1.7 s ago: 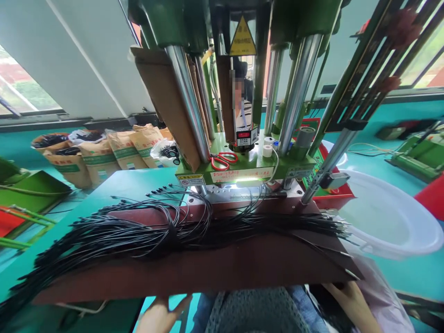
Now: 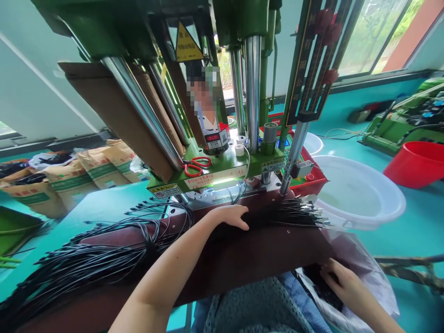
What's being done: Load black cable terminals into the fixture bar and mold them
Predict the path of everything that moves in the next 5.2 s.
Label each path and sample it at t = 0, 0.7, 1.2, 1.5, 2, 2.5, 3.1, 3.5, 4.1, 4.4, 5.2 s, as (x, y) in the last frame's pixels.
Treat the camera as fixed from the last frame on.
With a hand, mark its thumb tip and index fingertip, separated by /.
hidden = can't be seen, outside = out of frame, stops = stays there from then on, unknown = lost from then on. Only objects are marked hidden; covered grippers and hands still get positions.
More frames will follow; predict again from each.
bunch of black cables with terminals: (253, 216) (250, 194) (257, 209) (273, 246) (274, 275) (277, 270) (254, 242) (220, 199) (278, 267) (281, 276) (250, 254)
left hand: (246, 225)/(248, 218) (241, 205)/(240, 208) (243, 219)/(243, 225) (243, 269)/(243, 271) (279, 277)/(285, 293) (276, 256)/(287, 276) (258, 228)/(260, 237) (224, 182)/(225, 189) (292, 262)/(289, 263) (297, 273)/(296, 283) (263, 232)/(259, 239)
right hand: (323, 270)/(316, 265) (280, 273)/(271, 265) (278, 187)/(275, 182) (287, 211)/(271, 217) (277, 239)/(261, 221) (280, 227)/(274, 226) (328, 243)/(321, 239) (371, 315)/(365, 310) (294, 242)/(288, 229) (278, 238)/(258, 233) (256, 198)/(251, 196)

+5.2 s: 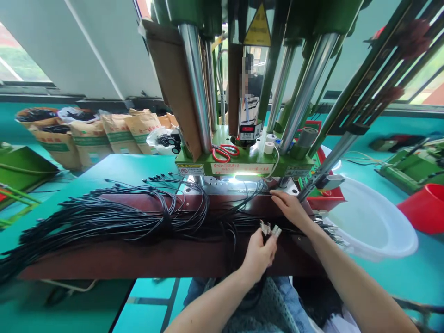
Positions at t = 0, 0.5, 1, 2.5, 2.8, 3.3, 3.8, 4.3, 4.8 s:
metal fixture bar: (268, 193) (270, 202) (292, 220) (284, 222) (286, 221) (283, 228) (282, 228) (275, 229) (280, 229)
bunch of black cables with terminals: (264, 250) (257, 250) (280, 255) (278, 258) (270, 256) (275, 259) (272, 259) (271, 260) (268, 259)
left hand: (282, 232)/(273, 238) (269, 225)/(264, 232) (301, 247)/(288, 246) (293, 243)/(284, 248) (276, 226)/(272, 234) (285, 240)/(278, 244) (274, 225)/(266, 233) (280, 232)/(269, 239) (269, 227)/(266, 234)
right hand: (275, 199)/(268, 196) (281, 211)/(276, 208) (305, 238)/(292, 228) (297, 246)/(289, 231) (301, 243)/(293, 230) (299, 245)/(289, 232) (298, 249)/(289, 234) (295, 251)/(285, 236) (299, 254)/(289, 239)

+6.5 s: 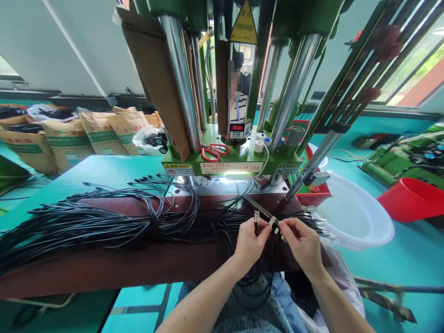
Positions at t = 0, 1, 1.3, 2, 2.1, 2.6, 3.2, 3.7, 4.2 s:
metal fixture bar: (264, 212) (265, 213) (263, 210) (267, 211) (266, 211) (267, 213) (268, 217) (270, 223) (269, 228)
bunch of black cables with terminals: (265, 243) (263, 243) (262, 243) (266, 247) (265, 247) (264, 246) (261, 246) (263, 251) (261, 254)
left hand: (269, 226)/(269, 230) (267, 222)/(265, 226) (268, 226)/(267, 229) (269, 229)/(270, 235) (269, 228)/(269, 233) (264, 225)/(265, 229) (260, 223)/(261, 231) (263, 228)/(263, 237) (262, 229)/(261, 237)
right hand: (279, 223)/(278, 228) (286, 227)/(280, 224) (269, 222)/(269, 223) (273, 228)/(276, 230) (273, 226)/(273, 226) (277, 227)/(279, 237) (285, 240)/(275, 232) (289, 254)/(275, 229) (287, 254)/(270, 229)

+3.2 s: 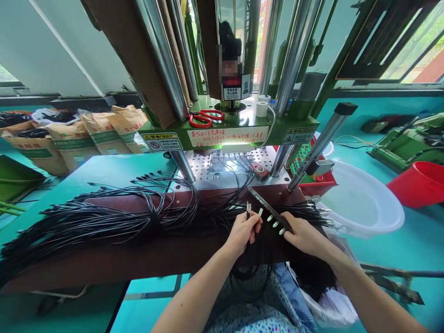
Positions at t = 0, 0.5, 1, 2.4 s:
metal fixture bar: (270, 209) (272, 214) (271, 220) (273, 219)
left hand: (261, 215)/(262, 223) (264, 220)/(265, 229) (264, 221)/(263, 229) (255, 209)/(252, 222)
right hand: (288, 231)/(278, 223) (292, 244)/(277, 220) stops

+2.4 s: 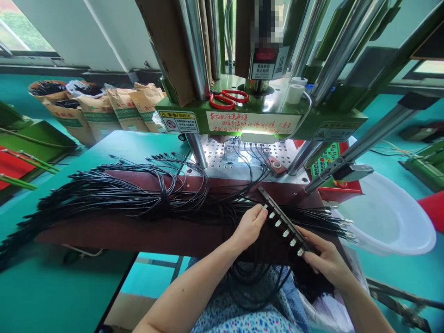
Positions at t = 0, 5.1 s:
metal fixture bar: (284, 220) (280, 197)
metal fixture bar: (248, 147) (264, 171)
bunch of black cables with terminals: (254, 180) (161, 159)
bunch of black cables with terminals: (271, 244) (266, 216)
left hand: (268, 208)/(262, 219) (123, 136)/(134, 144)
right hand: (303, 251)/(290, 225) (289, 165)/(289, 170)

